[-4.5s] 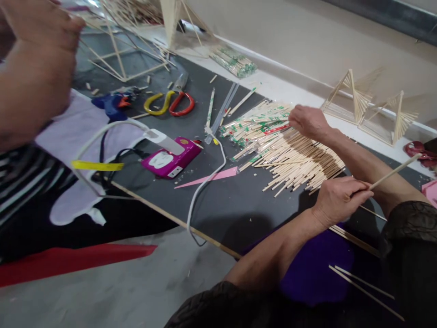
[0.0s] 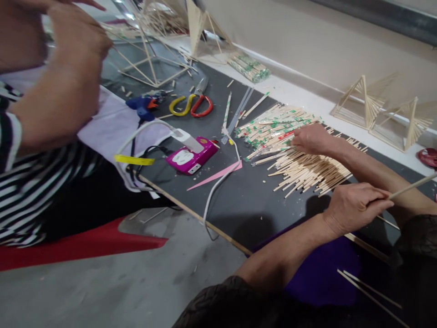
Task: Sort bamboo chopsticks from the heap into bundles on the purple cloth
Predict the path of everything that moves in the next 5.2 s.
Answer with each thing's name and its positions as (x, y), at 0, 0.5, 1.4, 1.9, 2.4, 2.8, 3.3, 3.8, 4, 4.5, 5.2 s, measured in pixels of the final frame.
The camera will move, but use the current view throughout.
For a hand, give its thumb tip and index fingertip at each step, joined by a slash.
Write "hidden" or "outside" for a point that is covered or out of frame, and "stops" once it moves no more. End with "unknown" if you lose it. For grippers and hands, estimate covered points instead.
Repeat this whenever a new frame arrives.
bamboo chopstick: (404, 190) (402, 190) (400, 190) (401, 192) (402, 193) (403, 192) (404, 193) (405, 194) (403, 195) (399, 197) (396, 197)
pair of bamboo chopsticks: hidden hidden hidden hidden hidden hidden hidden (319, 130) (321, 112) (346, 100) (391, 117)
left hand: (396, 203)/(390, 199) (395, 201)/(390, 198) (393, 203)/(388, 199) (391, 206)/(387, 202) (393, 207)/(389, 203) (392, 207)/(386, 203) (394, 208)/(388, 206) (393, 208)/(389, 206) (392, 208)/(389, 207) (390, 209)/(388, 208) (387, 209)/(386, 212)
right hand: (298, 144)/(300, 147) (297, 127)/(298, 133) (300, 136)/(298, 139) (305, 136)/(300, 140) (301, 134)/(295, 137) (294, 141)/(294, 147) (317, 117)/(316, 120) (328, 131)/(324, 133) (325, 122)/(325, 123) (332, 114)/(334, 112) (377, 122)/(376, 122)

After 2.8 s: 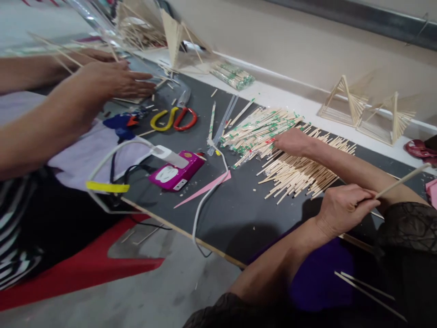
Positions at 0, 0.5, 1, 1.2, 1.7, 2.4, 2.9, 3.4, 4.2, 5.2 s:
bamboo chopstick: (392, 187) (393, 188) (394, 189) (392, 190) (388, 193) (385, 193) (365, 177) (357, 175) (327, 170) (310, 164)
pair of bamboo chopsticks: hidden hidden (306, 131) (306, 114) (329, 100) (374, 113) (369, 129) (370, 138) (344, 161) (336, 157)
left hand: (382, 203)/(377, 200) (384, 204)/(380, 202) (383, 204)/(380, 202) (383, 204)/(380, 203) (381, 206)/(378, 205) (377, 206)/(377, 209) (364, 193)/(366, 196) (357, 189)/(359, 192) (350, 171)/(345, 170) (343, 164)/(336, 166)
right hand: (283, 145)/(284, 151) (303, 120)/(303, 122) (315, 132)/(312, 134) (311, 124)/(311, 125) (317, 116)/(319, 113) (362, 119)/(361, 119) (359, 151)/(357, 149) (359, 148)/(360, 148) (349, 185)/(333, 158) (347, 188)/(337, 180)

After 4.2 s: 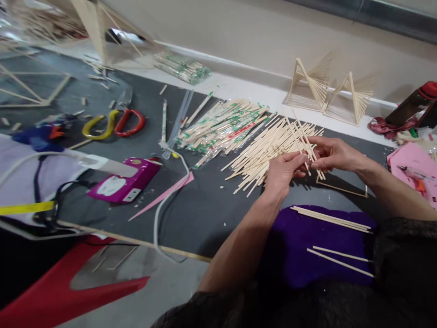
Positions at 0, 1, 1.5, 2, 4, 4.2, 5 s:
bamboo chopstick: (290, 157) (273, 153) (273, 155) (271, 154) (332, 152) stops
pair of bamboo chopsticks: (305, 146) (297, 143) (298, 147) (299, 139) (335, 143) stops
left hand: (310, 154)/(308, 155) (303, 148)/(299, 152) (310, 152)/(306, 157) (303, 146)/(300, 151) (333, 169)/(336, 166) (333, 170)/(335, 165) (335, 172)/(337, 168)
right hand: (311, 168)/(296, 144) (308, 171)/(301, 165) (311, 176)/(302, 172) (310, 157)/(306, 159) (271, 157)/(267, 147) unknown

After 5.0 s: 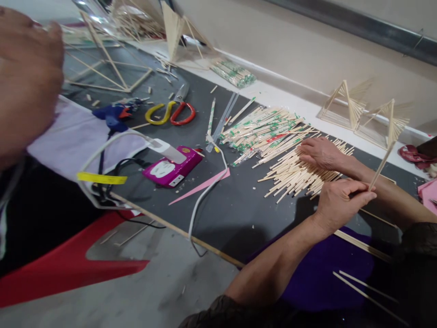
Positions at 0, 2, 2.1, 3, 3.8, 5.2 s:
bamboo chopstick: (377, 176) (378, 179) (378, 181) (381, 182) (382, 181) (376, 165)
pair of bamboo chopsticks: (381, 167) (384, 169) (384, 171) (387, 173) (388, 171) (381, 155)

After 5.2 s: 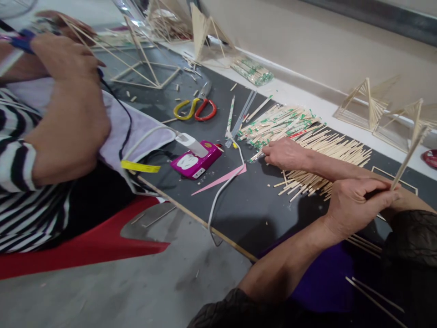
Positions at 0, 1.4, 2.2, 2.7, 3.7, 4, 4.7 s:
bamboo chopstick: (401, 169) (362, 155) (350, 159) (342, 161) (356, 171) (357, 170) (371, 176)
pair of bamboo chopsticks: (408, 159) (361, 152) (349, 156) (343, 159) (357, 169) (359, 169) (375, 173)
bamboo chopstick: (268, 153) (327, 116) (362, 174) (346, 165) (354, 172) (355, 172) (373, 177)
left hand: (399, 194)/(403, 191) (384, 177)/(380, 178) (362, 169)/(359, 170) (360, 167)/(352, 170) (377, 185)/(363, 187) (378, 186)/(364, 190) (365, 191)/(362, 195)
right hand: (270, 161)/(274, 163) (349, 96)/(347, 98) (372, 191)/(367, 186) (366, 189)/(362, 182) (356, 205)/(356, 189) (356, 205)/(356, 191) (377, 189)/(371, 181)

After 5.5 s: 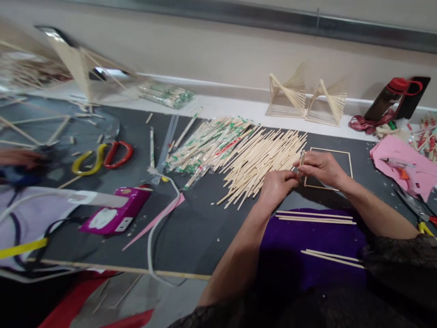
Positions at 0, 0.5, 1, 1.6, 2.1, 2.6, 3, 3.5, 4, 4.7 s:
bamboo chopstick: (299, 167) (299, 167) (269, 160) (275, 163) (279, 165) (287, 166) (282, 157) (301, 165) (301, 168) (299, 168)
bamboo chopstick: (301, 166) (301, 166) (310, 162) (302, 170) (304, 168) (305, 176) (319, 161) (306, 164) (304, 168) (301, 168)
left hand: (297, 181)/(300, 181) (297, 181)/(300, 182) (276, 156)/(273, 156) (288, 159)/(283, 161) (290, 160)/(284, 163) (291, 155)/(288, 165) (294, 160)/(294, 163) (303, 180)/(302, 189) (301, 184)/(305, 188) (299, 183)/(302, 187)
right hand: (298, 168)/(299, 178) (298, 166)/(298, 174) (304, 153)/(305, 157) (298, 165)/(297, 166) (302, 164)/(303, 172) (304, 171)/(303, 177) (310, 157)/(309, 160) (300, 163)/(300, 167) (299, 169)/(302, 176) (299, 172)/(305, 179)

